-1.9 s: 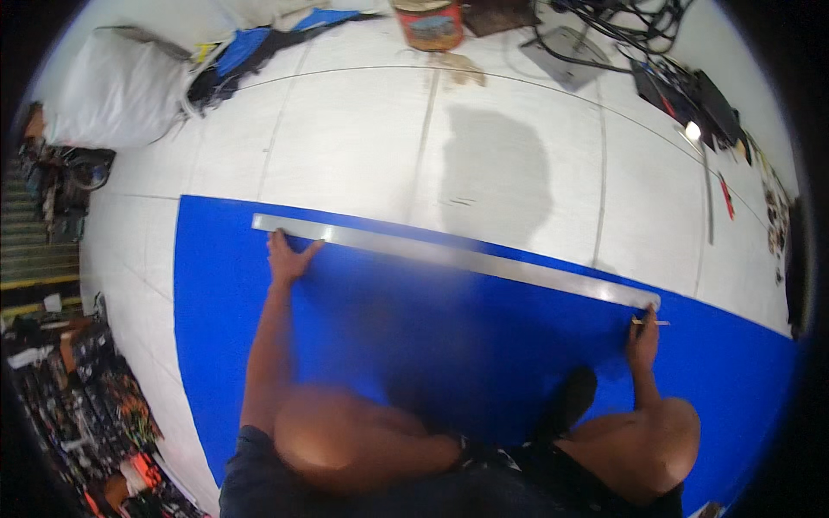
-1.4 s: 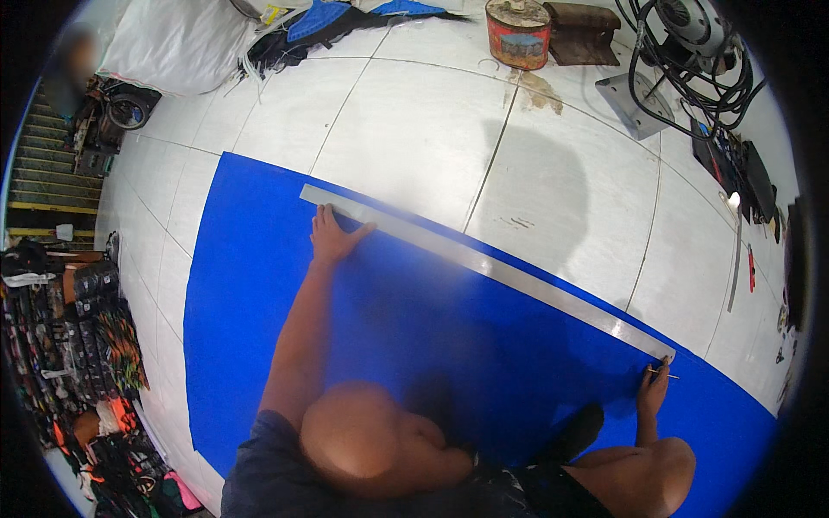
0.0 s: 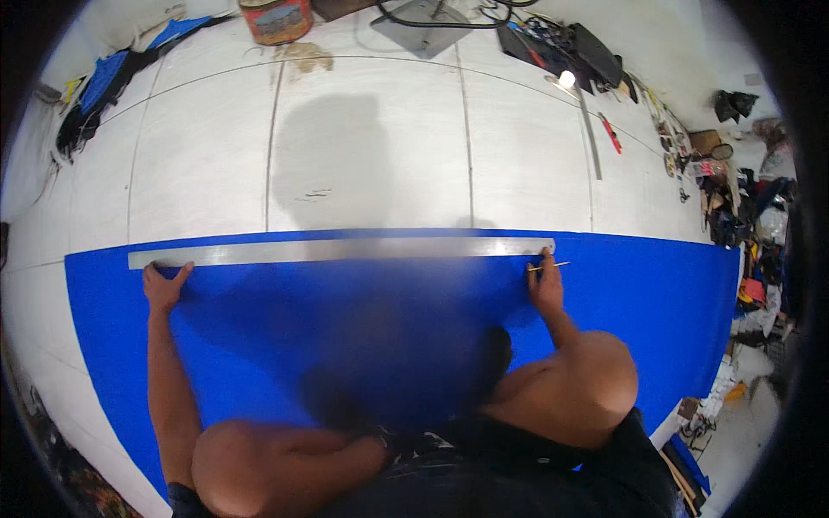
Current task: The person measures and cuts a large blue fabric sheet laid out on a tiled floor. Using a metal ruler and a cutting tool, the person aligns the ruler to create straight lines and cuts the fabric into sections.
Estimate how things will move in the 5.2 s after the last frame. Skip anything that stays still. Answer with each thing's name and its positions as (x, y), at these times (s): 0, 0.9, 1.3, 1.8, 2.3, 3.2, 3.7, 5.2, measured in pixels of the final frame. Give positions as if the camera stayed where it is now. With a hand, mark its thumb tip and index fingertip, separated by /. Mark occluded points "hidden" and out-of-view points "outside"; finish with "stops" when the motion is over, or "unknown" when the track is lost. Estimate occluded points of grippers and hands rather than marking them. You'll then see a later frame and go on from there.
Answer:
long metal ruler: (343, 249) (353, 250) (332, 246) (307, 243) (290, 248) (225, 255) (195, 254) (318, 251)
left hand: (185, 269)/(147, 266) (184, 266)/(150, 262) (192, 263)/(155, 258) (202, 262)/(153, 262) (208, 266)/(157, 258) (211, 262)/(159, 261) (210, 264)/(157, 262) (199, 269)/(151, 267)
right hand: (524, 268)/(539, 251) (528, 267)/(545, 250) (533, 264)/(549, 246) (542, 260)/(554, 244) (503, 188)/(505, 192) (133, 244)/(135, 242) (198, 249)/(201, 242) (347, 251)/(346, 242)

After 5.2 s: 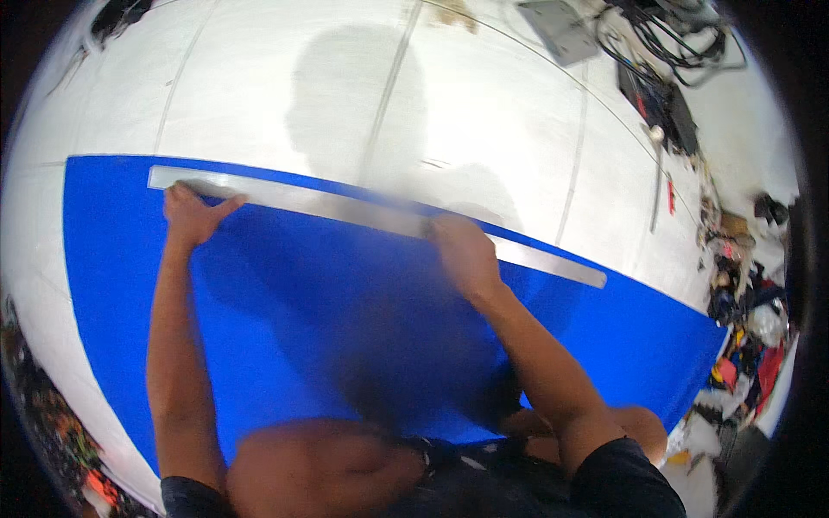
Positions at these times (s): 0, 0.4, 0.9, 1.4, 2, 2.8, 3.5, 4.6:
long metal ruler: (386, 218) (175, 179) (354, 213) (388, 226) (422, 242) (351, 224) (242, 194) (201, 184)
left hand: (240, 203)/(175, 187) (248, 207)/(185, 185) (265, 206)/(194, 188) (226, 205)/(180, 192) (124, 201)/(121, 176) (155, 183)/(138, 173) (129, 182)/(103, 179) (107, 178)/(82, 174)
right hand: (437, 234)/(436, 223) (203, 183)/(204, 175) (302, 90)/(305, 88) (541, 278)/(540, 265) (498, 291)/(507, 267) (419, 284)/(434, 256) (473, 279)/(488, 251) (449, 281)/(451, 243)

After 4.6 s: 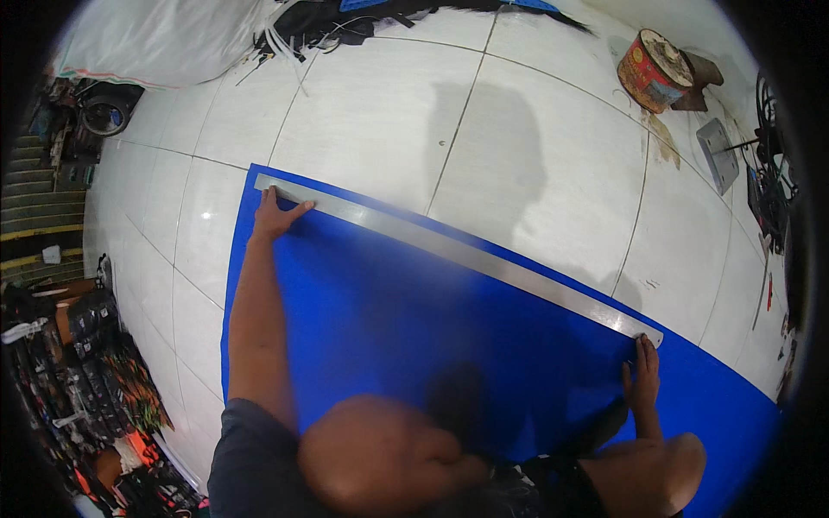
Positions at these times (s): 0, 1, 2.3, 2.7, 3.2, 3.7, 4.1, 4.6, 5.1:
long metal ruler: (460, 254) (475, 259) (483, 268) (483, 267) (470, 260) (458, 255) (450, 248) (459, 247) (511, 283)
thin marking pen: hidden hidden (651, 339) (650, 336) (652, 343) (652, 341) (652, 344) (655, 349) (666, 349)
left hand: (312, 205)/(268, 187) (313, 205)/(274, 183) (295, 203)/(263, 185) (295, 204)/(262, 186) (305, 207)/(269, 189) (311, 208)/(270, 190) (317, 208)/(271, 189) (323, 204)/(281, 186) (301, 206)/(277, 189)
right hand: (630, 367)/(641, 339) (627, 371)/(641, 343) (634, 346)/(646, 328) (635, 345)/(646, 328) (639, 349)/(650, 331) (642, 347)/(652, 329) (644, 347)/(653, 330) (645, 352)/(657, 334) (636, 351)/(646, 336)

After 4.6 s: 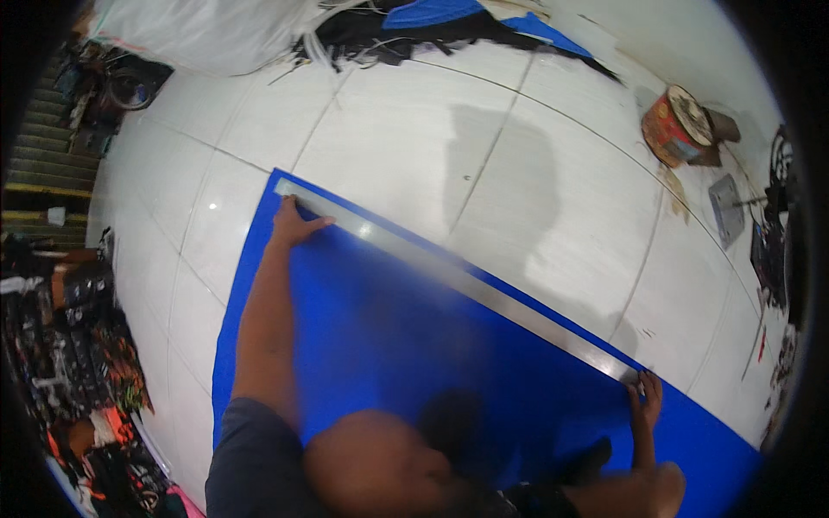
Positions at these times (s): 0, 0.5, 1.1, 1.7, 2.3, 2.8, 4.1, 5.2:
long metal ruler: (461, 281) (507, 319) (486, 305) (458, 284) (457, 285) (464, 290) (464, 293) (432, 272)
thin marking pen: (641, 388) (652, 389) (635, 378) (639, 386) (639, 387) (640, 383) (639, 380) (468, 254)
left hand: (331, 225)/(290, 200) (308, 223)/(286, 202) (298, 217)/(276, 197) (328, 229)/(289, 204) (325, 228)/(282, 204) (318, 228)/(278, 203) (310, 227)/(275, 202) (331, 233)/(285, 207)
right hand: (631, 391)/(644, 374) (622, 390)/(633, 376) (615, 383)/(624, 370) (628, 392)/(638, 377) (630, 387)/(640, 371) (628, 386)/(639, 369) (625, 385)/(637, 368) (458, 253)/(456, 250)

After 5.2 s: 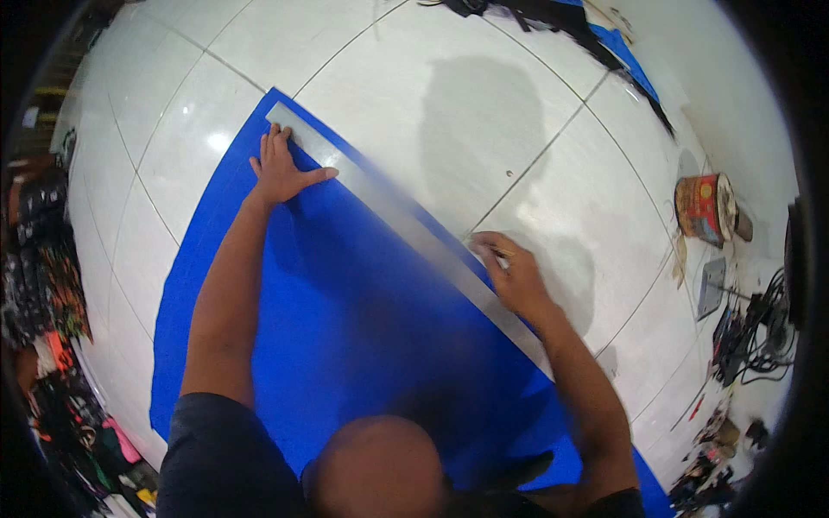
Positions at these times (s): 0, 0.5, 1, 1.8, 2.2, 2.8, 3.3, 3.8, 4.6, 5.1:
long metal ruler: (434, 251) (425, 242) (412, 229) (406, 225) (430, 248) (430, 243) (404, 223) (405, 224) (459, 285) (482, 330)
thin marking pen: (494, 255) (481, 259) (339, 135) (438, 229) (490, 284) (466, 214) hidden hidden (533, 345) (513, 356)
left hand: (332, 176)/(283, 130) (339, 180)/(288, 134) (348, 183)/(297, 135) (343, 185)/(291, 139) (341, 186)/(291, 138) (328, 158)/(287, 135) (332, 154)/(294, 135) (323, 154)/(293, 135) (286, 144)/(261, 124) outside
right hand: (485, 251)/(480, 245) (471, 264)/(468, 256) (337, 141)/(342, 138) (325, 138)/(323, 136) (485, 287)/(479, 281) (455, 212)/(452, 207) (299, 103)/(304, 104) (311, 125)/(312, 123) (527, 357)/(537, 342) (508, 360)/(520, 354)

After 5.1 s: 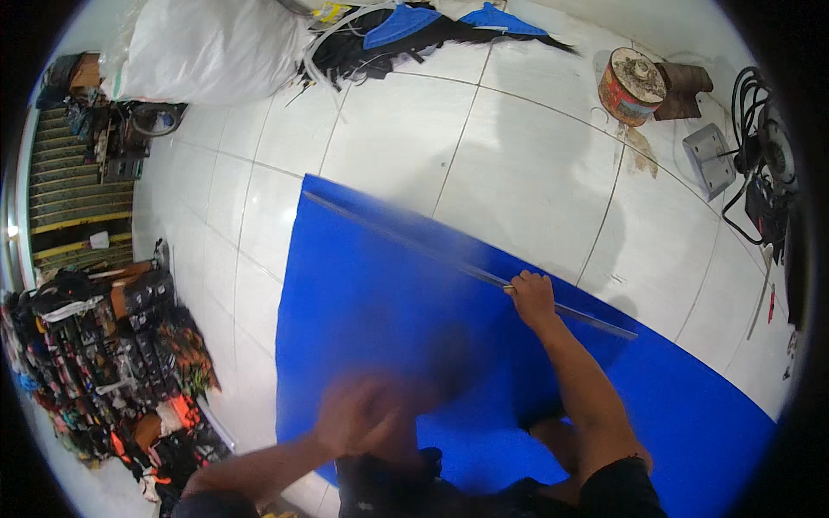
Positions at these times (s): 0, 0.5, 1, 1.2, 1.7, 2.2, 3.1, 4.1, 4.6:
long metal ruler: (477, 273) (527, 505) outside outside outside outside outside outside outside
left hand: (396, 414)/(391, 385) (387, 512)/(389, 488) (246, 406)/(247, 401) (274, 438)/(275, 431) outside/(387, 509) outside/(610, 511) outside unknown
right hand: (507, 292)/(516, 285) outside outside outside outside outside outside outside outside

